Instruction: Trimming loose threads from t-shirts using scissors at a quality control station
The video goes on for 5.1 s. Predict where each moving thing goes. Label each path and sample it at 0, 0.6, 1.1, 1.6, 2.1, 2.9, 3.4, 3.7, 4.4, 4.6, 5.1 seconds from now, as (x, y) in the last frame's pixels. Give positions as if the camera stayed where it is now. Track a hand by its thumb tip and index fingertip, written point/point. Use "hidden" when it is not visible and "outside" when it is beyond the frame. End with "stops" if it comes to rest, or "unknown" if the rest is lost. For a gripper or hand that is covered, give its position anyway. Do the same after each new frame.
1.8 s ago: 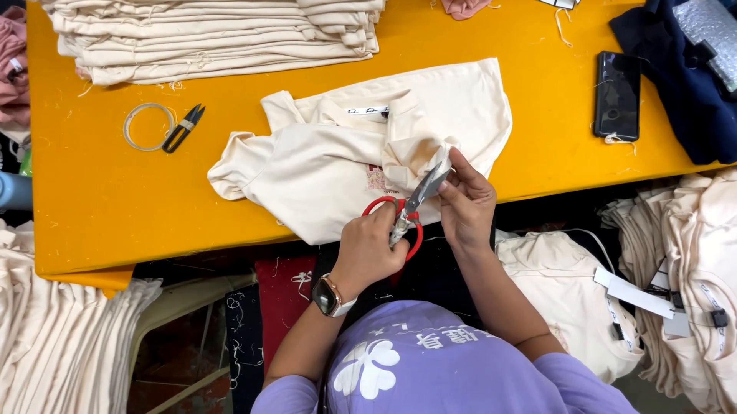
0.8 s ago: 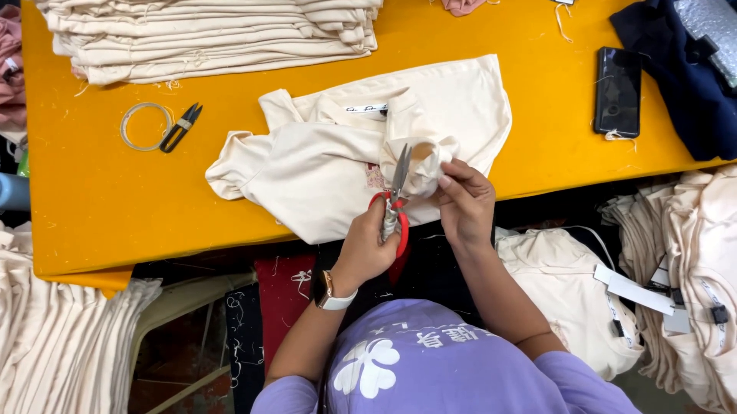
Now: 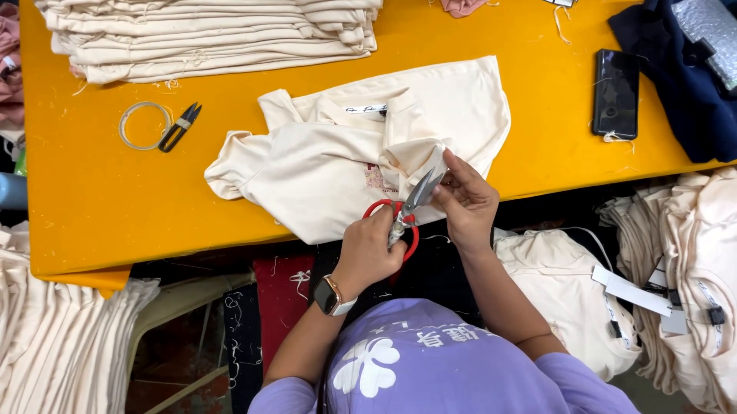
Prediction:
cream t-shirt with red logo: (363, 148) (364, 148) (364, 149) (363, 150) (363, 149) (363, 149) (362, 150) (363, 149) (363, 150) (385, 144) (393, 203)
red-handled scissors: (404, 214) (407, 214) (408, 214) (408, 215) (411, 214) (406, 220) (409, 215) (411, 213) (169, 192) (152, 194) (152, 194)
left hand: (396, 242)/(393, 229) (399, 242)/(397, 229) (400, 244)/(398, 232) (401, 244)/(398, 234) (403, 245)/(402, 232) (401, 248)/(398, 237) (399, 246)/(399, 234) (404, 245)/(402, 231) (172, 204)/(161, 194) (209, 204)/(208, 204) (120, 224)/(51, 195)
right hand: (431, 187)/(451, 151) (428, 190)/(448, 154) (427, 192)/(447, 155) (429, 191)/(449, 155) (427, 196)/(451, 154) (433, 192)/(455, 150) (428, 197)/(453, 152) (427, 198)/(451, 152) (429, 168)/(430, 163) (482, 123)/(479, 115) (667, 159)/(707, 127)

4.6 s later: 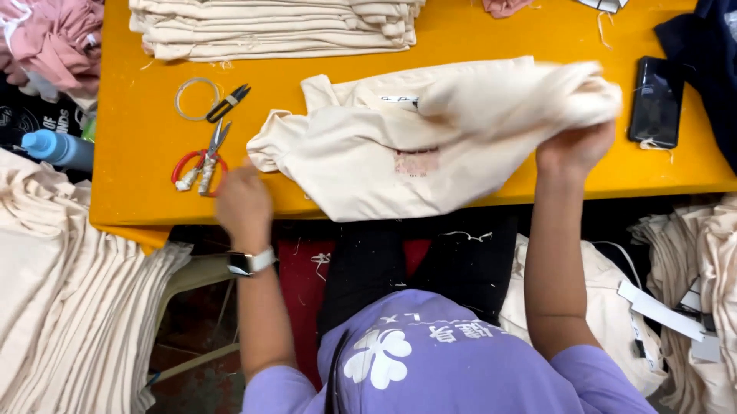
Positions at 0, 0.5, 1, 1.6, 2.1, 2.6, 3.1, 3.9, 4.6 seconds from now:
cream t-shirt with red logo: (420, 136) (426, 178) (437, 101) (434, 96) (437, 92) stops
black thread snips: (228, 103) (228, 103) (228, 103) (228, 103) (228, 103) (246, 68) (363, 123) (376, 121) (287, 119)
left hand: (252, 176)/(251, 176) (197, 158)/(147, 127) (239, 42)/(213, 13) (343, 180)/(328, 167) (243, 133)/(245, 113) (248, 78)/(240, 70) (364, 129)/(359, 120) (373, 129)/(371, 116) (295, 122)/(289, 115)
right hand: (518, 120)/(516, 112) (706, 155)/outside (668, 18)/outside (465, 154)/(453, 153) (394, 129)/(391, 121) (376, 128)/(380, 125) (386, 121)/(387, 121) (388, 114)/(388, 116) (409, 79)/(404, 100)

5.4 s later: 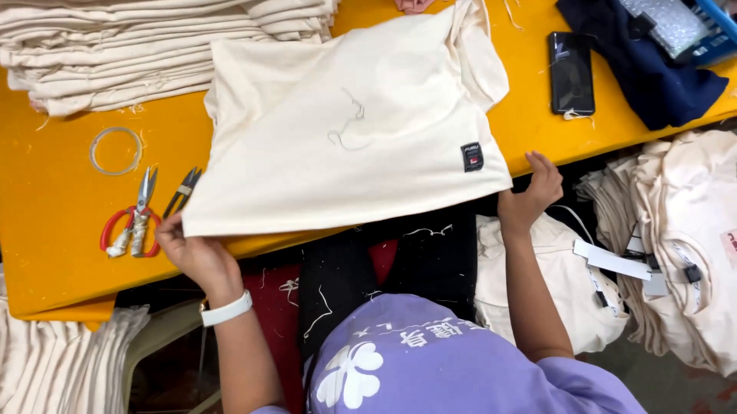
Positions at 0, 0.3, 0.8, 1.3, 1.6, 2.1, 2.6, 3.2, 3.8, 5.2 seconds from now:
cream t-shirt with red logo: (355, 129) (353, 134) (356, 130) (351, 134) (355, 127) (352, 123) (363, 115) (384, 110) (399, 127) (366, 137)
left hand: (187, 215)/(179, 220) (208, 226)/(208, 229) (188, 223)/(185, 218) (184, 221)/(183, 217) (177, 223)/(175, 221) (133, 192)/(132, 179) (145, 204)/(152, 182) (213, 215)/(196, 176) (216, 243)/(268, 197) (164, 187)/(132, 156)
right hand: (499, 164)/(526, 156) (494, 178)/(495, 175) (511, 174)/(506, 164) (518, 193)/(533, 188) (507, 182)/(500, 183) (525, 147)/(508, 133) (576, 144)/(553, 120) (622, 120)/(587, 83) (586, 112)/(575, 96) (597, 176)/(553, 195)

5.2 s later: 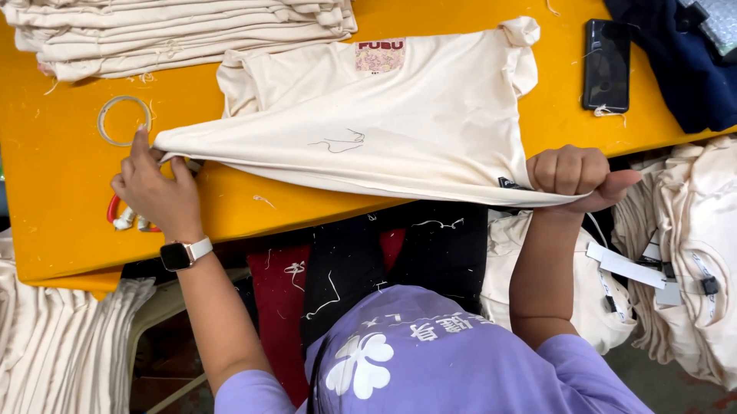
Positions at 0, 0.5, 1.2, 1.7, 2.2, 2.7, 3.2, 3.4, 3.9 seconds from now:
cream t-shirt with red logo: (386, 121) (368, 128) (371, 76) (375, 85) stops
red-handled scissors: (129, 214) (129, 214) (147, 190) (327, 186) (332, 181) (373, 202) (375, 210) (372, 207) (374, 186)
left hand: (175, 162)/(143, 129) (116, 128)/(98, 98) (150, 213)/(130, 212) (367, 187)/(348, 179) (351, 170)/(343, 154) (369, 226)/(369, 201) (374, 230)/(378, 211) (365, 231)/(365, 210) (390, 193)/(376, 184)
right hand: (637, 175)/(583, 193) (548, 167)/(542, 134) (420, 164)/(437, 121) (410, 174)/(423, 135) (410, 173)/(426, 133) (408, 179)/(429, 137) (410, 176)/(433, 133) (408, 180)/(429, 134) (394, 187)/(405, 141)

